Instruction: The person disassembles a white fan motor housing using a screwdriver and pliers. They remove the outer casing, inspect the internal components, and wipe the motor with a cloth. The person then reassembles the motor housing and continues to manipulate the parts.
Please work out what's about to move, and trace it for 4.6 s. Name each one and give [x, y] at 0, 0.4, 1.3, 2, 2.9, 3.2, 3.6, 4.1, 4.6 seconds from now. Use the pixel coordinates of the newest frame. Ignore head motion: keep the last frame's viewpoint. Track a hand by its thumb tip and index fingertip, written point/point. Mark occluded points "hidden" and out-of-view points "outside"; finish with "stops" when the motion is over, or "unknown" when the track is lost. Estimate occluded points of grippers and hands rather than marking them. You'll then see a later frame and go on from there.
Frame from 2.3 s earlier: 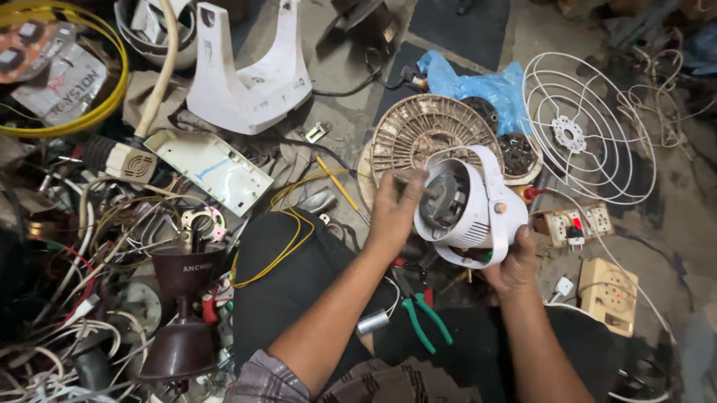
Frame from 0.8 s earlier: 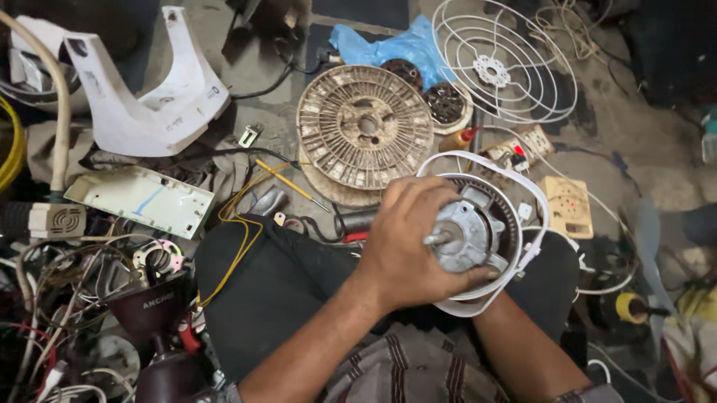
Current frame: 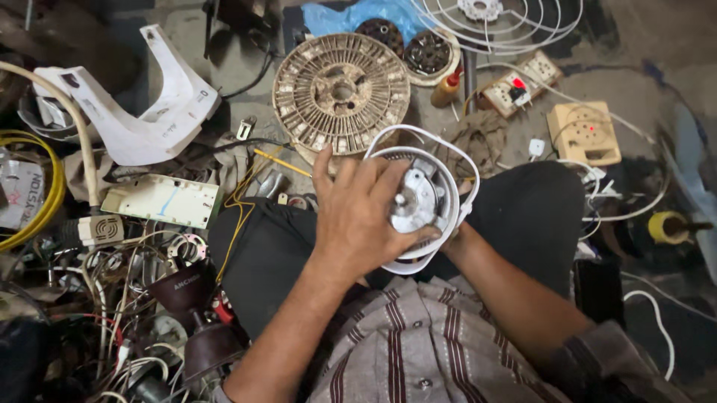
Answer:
white fan motor housing: [419, 204] [411, 198] [443, 205] [439, 210] [314, 155] [314, 83] [328, 77] [300, 68] [309, 73]
green-handled pliers: [389, 230] [389, 230] [389, 230] [389, 230] [389, 230] [389, 230] [396, 236] [377, 222] [388, 187]
green and yellow screwdriver: hidden hidden hidden hidden [431, 183] [427, 167] [421, 144] stops
left hand: [436, 234]/[406, 163] [429, 227]/[403, 169] [461, 247]/[383, 164] [445, 257]/[381, 168] [287, 136]/[273, 128] [315, 53]/[268, 46] [329, 33]/[286, 34] [298, 24]/[245, 30] [305, 27]/[254, 42]
right hand: [445, 185]/[392, 173] [433, 187]/[389, 178] [441, 177]/[407, 175] [433, 178]/[401, 179] [440, 142]/[432, 145] [420, 162]/[434, 149] [384, 219]/[393, 204] [387, 245]/[381, 218] [381, 205]/[374, 187]

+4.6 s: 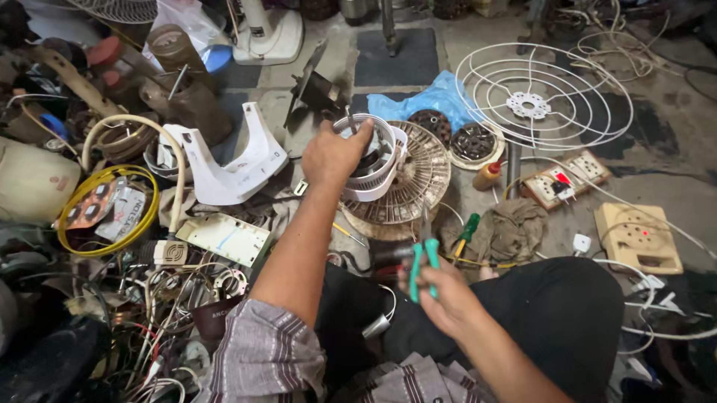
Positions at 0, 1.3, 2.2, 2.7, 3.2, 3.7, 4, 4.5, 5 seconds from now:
green-handled pliers: [425, 261] [398, 224] [460, 239] [441, 248] [430, 261] stops
left hand: [372, 124]/[331, 130] [370, 124]/[326, 130] [380, 131]/[327, 130] [372, 130]/[325, 131] [376, 131]/[331, 117] [377, 132]/[341, 112] [378, 131]/[344, 115] [374, 127]/[341, 113] [370, 123]/[329, 118]
right hand: [418, 276]/[414, 258] [383, 252]/[386, 236] [442, 256]/[437, 248] [431, 255]/[436, 258] [388, 190]/[394, 175] [394, 185]/[397, 181] [392, 190]/[396, 181] [393, 190]/[395, 180] [442, 246]/[441, 240]

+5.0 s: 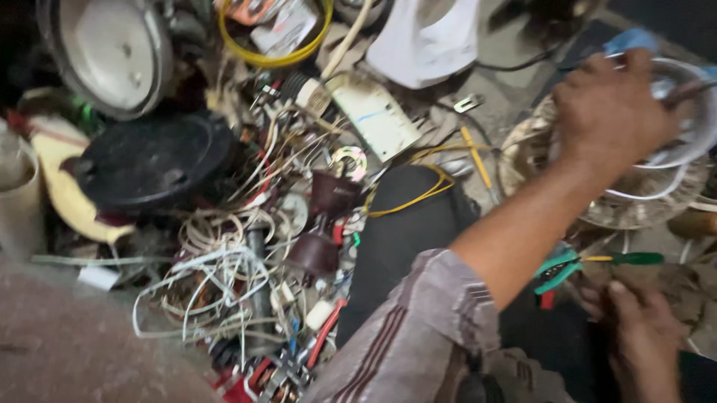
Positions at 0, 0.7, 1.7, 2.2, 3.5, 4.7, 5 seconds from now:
white fan motor housing: [661, 125] [600, 120] [614, 111] [603, 112] [632, 129] [624, 105] [613, 110]
left hand: [692, 96]/[629, 53] [632, 96]/[621, 82] outside/[695, 84] outside outside/[711, 63] outside/[716, 58] [711, 110]/[703, 64]
right hand: [615, 287]/[611, 275] [639, 274]/[644, 262] outside outside outside outside outside

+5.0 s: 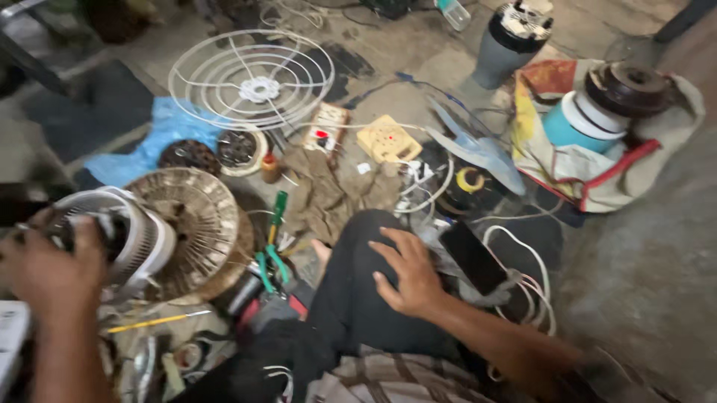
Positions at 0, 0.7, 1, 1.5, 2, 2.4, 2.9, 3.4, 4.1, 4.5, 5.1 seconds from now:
white fan motor housing: [112, 241] [132, 239] [132, 239] [132, 239] [132, 239] [132, 239] [132, 239] [132, 239] [132, 239] [141, 240] [164, 233]
red-handled pliers: hidden hidden hidden outside outside outside outside outside [350, 308] [303, 322] [236, 237]
left hand: [93, 222]/[47, 219] outside outside outside outside outside outside outside [244, 402]/[228, 380] [77, 246]/outside [49, 268]/[75, 259]

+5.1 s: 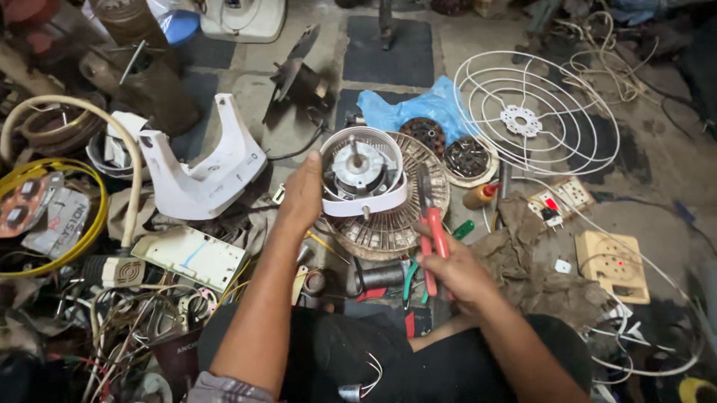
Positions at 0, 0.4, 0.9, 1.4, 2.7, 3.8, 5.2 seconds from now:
white fan motor housing: [363, 172] [355, 176] [356, 178] [346, 180] [357, 179] [375, 178] [377, 179]
red-handled pliers: [431, 229] [424, 222] [428, 223] [405, 222] [415, 226] [427, 247] [445, 251]
left hand: [313, 153]/[320, 156] [340, 157]/[340, 148] [358, 174]/[330, 147] [360, 154]/[338, 136] [320, 176]/[339, 185] [323, 186]/[330, 181] [316, 180]/[331, 177]
right hand: [421, 260]/[423, 230] [412, 257]/[413, 220] [421, 253]/[405, 222] [405, 270]/[398, 246] [404, 263]/[401, 246] [419, 270]/[413, 258] [455, 302]/[445, 255]

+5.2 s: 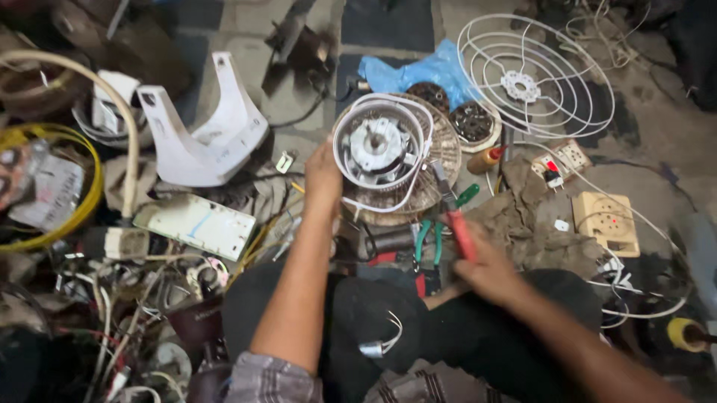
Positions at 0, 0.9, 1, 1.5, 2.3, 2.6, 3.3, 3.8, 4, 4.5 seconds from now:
red-handled pliers: [455, 216] [466, 213] [468, 221] [465, 216] [452, 314] [431, 338] stops
left hand: [329, 141]/[343, 140] [336, 135]/[349, 141] [336, 135]/[349, 143] [336, 134]/[350, 140] stops
right hand: [461, 265]/[454, 220] [491, 262]/[467, 220] [490, 269]/[460, 221] [485, 274]/[457, 226] [465, 324]/[461, 305] [446, 250]/[445, 252] [431, 180]/[423, 188] [426, 187]/[432, 177] [428, 178]/[423, 188] [424, 192]/[431, 180]

